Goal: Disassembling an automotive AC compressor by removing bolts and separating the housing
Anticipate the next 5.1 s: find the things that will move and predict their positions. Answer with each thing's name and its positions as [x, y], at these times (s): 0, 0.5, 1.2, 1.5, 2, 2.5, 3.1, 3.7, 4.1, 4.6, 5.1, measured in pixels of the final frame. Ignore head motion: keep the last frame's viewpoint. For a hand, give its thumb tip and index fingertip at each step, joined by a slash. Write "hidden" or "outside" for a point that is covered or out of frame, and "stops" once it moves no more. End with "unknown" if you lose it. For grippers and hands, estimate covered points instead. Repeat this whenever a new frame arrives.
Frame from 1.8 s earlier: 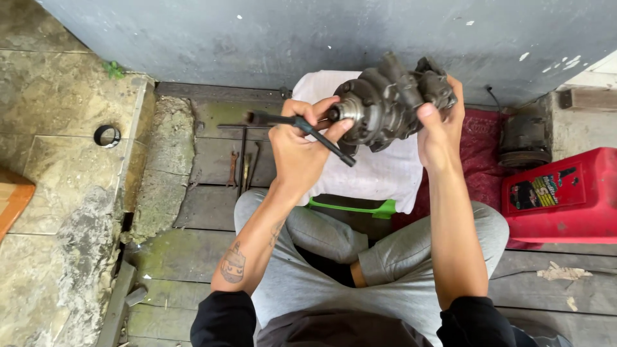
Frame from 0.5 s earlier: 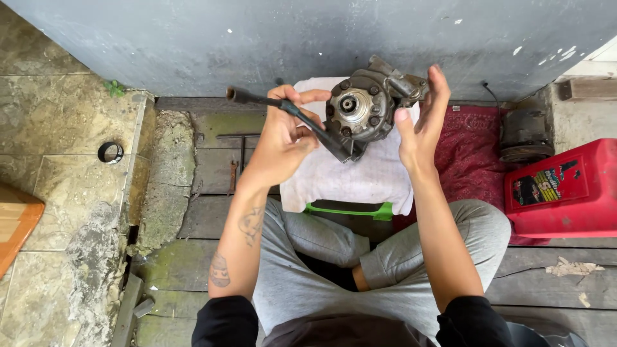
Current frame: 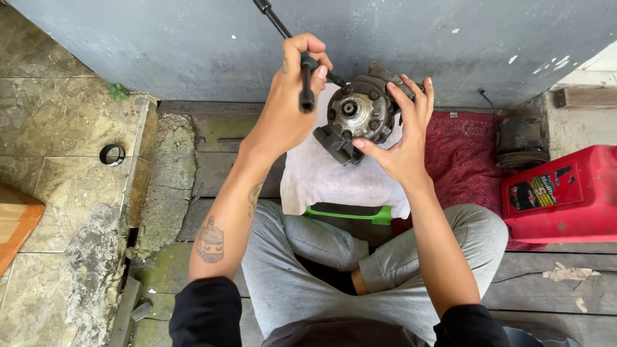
black Y-shaped socket wrench: [305, 61] [322, 71] [308, 69] [322, 69] [329, 62] [318, 76] [319, 76] [320, 75] [312, 74] [320, 76] [318, 78]
left hand: [324, 69]/[319, 48] [335, 83]/[344, 56] [330, 78]/[318, 64] [329, 73]/[334, 39] [332, 81]/[327, 52] [292, 80]/[336, 59] [333, 86]/[301, 82] [325, 67]/[329, 67] [312, 88]/[317, 66] [322, 84]/[308, 81] [310, 76]/[325, 61]
right hand: [349, 141]/[386, 87] [349, 141]/[387, 87] [359, 146]/[403, 83] stops

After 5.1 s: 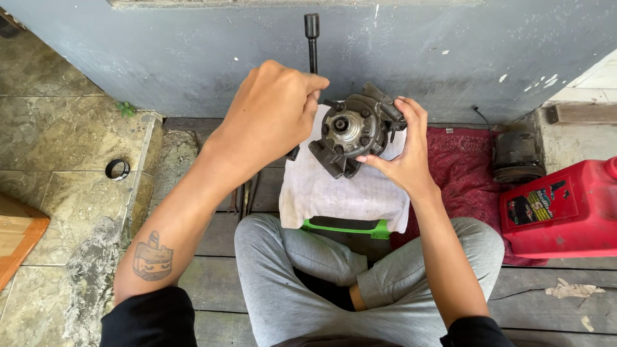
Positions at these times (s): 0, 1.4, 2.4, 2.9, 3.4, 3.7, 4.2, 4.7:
left hand: [304, 94]/[318, 80] [306, 91]/[320, 89] [315, 90]/[315, 89] [313, 107]/[305, 84] [304, 84]/[315, 57] [301, 112]/[305, 75] [322, 86]/[299, 86] [298, 118]/[310, 90]

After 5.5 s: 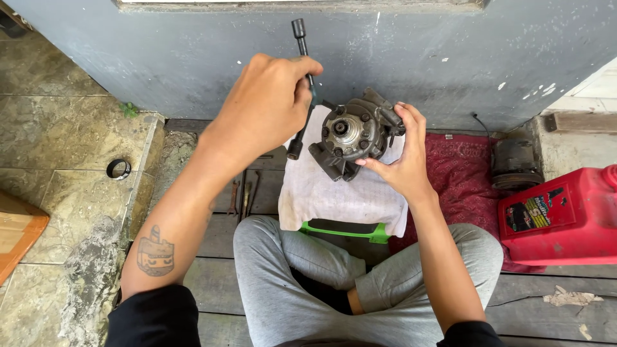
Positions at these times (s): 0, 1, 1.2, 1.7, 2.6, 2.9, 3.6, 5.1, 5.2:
left hand: [297, 83]/[315, 69] [282, 92]/[321, 83] [294, 110]/[317, 104] [325, 94]/[329, 58] [312, 105]/[304, 87] [312, 98]/[309, 54] [313, 108]/[309, 88] [283, 93]/[326, 58] [276, 105]/[330, 72]

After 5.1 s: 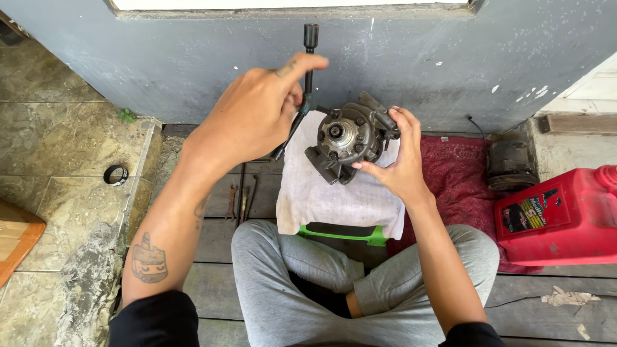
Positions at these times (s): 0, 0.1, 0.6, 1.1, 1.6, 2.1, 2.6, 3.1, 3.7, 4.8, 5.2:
grey metal AC compressor: [350, 136] [350, 136] [350, 137] [349, 137] [349, 136] [350, 136] [350, 137] [357, 137] [371, 129] [364, 137] [360, 138]
black Y-shaped socket wrench: [306, 102] [304, 103] [309, 97] [310, 95] [301, 97] [303, 103] [303, 99] [330, 91] [373, 60] [344, 92] [335, 100]
left hand: [281, 98]/[322, 63] [274, 110]/[327, 77] [311, 109]/[307, 83] [311, 101]/[308, 83] [287, 112]/[306, 71] [303, 111]/[276, 113] [312, 89]/[298, 88] [349, 96]/[340, 86] [373, 60]/[368, 60] [339, 93]/[345, 84] [308, 103]/[344, 79]
right hand: [352, 166]/[391, 111] [352, 166]/[391, 111] [351, 166]/[391, 111] [351, 166]/[391, 111] [351, 167]/[390, 112] [351, 165]/[391, 110] [351, 166]/[391, 111] [353, 169]/[399, 109] [366, 158]/[406, 101] [358, 169]/[406, 112] [356, 169]/[402, 111]

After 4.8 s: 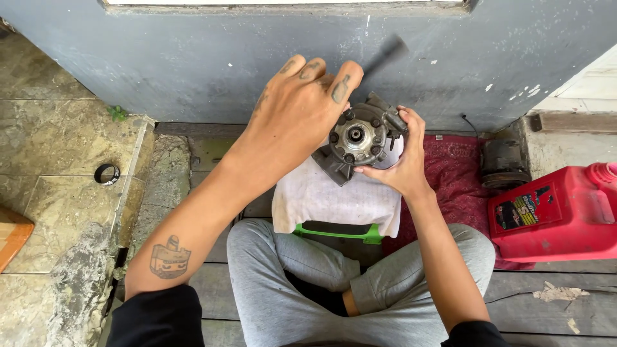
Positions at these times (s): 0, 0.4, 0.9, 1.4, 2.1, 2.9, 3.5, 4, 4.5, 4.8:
black Y-shaped socket wrench: [342, 91] [334, 99] [332, 100] [325, 91] [337, 92] [279, 108] [290, 142] [294, 153] [282, 155] [267, 147]
left hand: [337, 92]/[344, 83] [305, 101]/[342, 78] [331, 109]/[310, 102] [325, 104]/[335, 85] [340, 104]/[328, 78] [273, 119]/[286, 98] [293, 153]/[282, 134] [297, 154]/[297, 148] [287, 171]/[275, 138] [269, 151]/[268, 132]
right hand: [354, 168]/[403, 111] [352, 168]/[399, 110] [352, 168]/[397, 110] [350, 168]/[394, 109] [353, 169]/[401, 110] [396, 151]/[400, 112] [374, 108]/[368, 93] [383, 108]/[374, 95] stops

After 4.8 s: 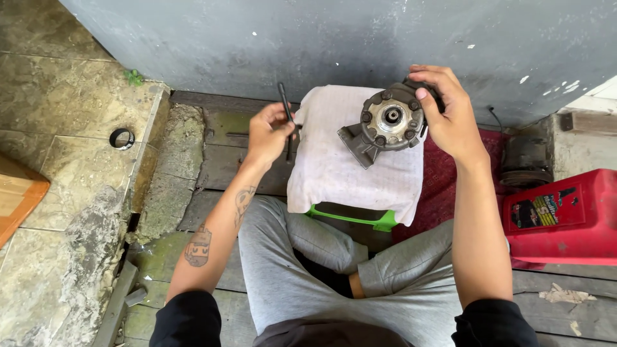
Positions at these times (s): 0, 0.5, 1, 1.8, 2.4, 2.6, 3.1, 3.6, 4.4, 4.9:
black Y-shaped socket wrench: [290, 122] [314, 113] [326, 132] [336, 132] stops
long dark bolt: [387, 94] [387, 94] [387, 94] [389, 96] [392, 90] [393, 84] [405, 62] [400, 41] [414, 76] [401, 61]
left hand: [291, 127]/[292, 108] [310, 113]/[308, 81] [324, 130]/[336, 108] [379, 99]/[394, 84] [386, 88]/[392, 83] [388, 82]/[396, 76] [396, 45]/[405, 32] [369, 32]/[375, 12] [358, 89]/[365, 80] [352, 61]/[358, 35]
right hand: [417, 92]/[410, 79] [417, 95]/[409, 82] [417, 93]/[410, 82] [420, 95]/[409, 85] [420, 96]/[408, 85] [418, 94]/[408, 84] [418, 94]/[409, 84] [421, 85]/[429, 58] [454, 75]/[464, 66] [441, 84]/[452, 71]

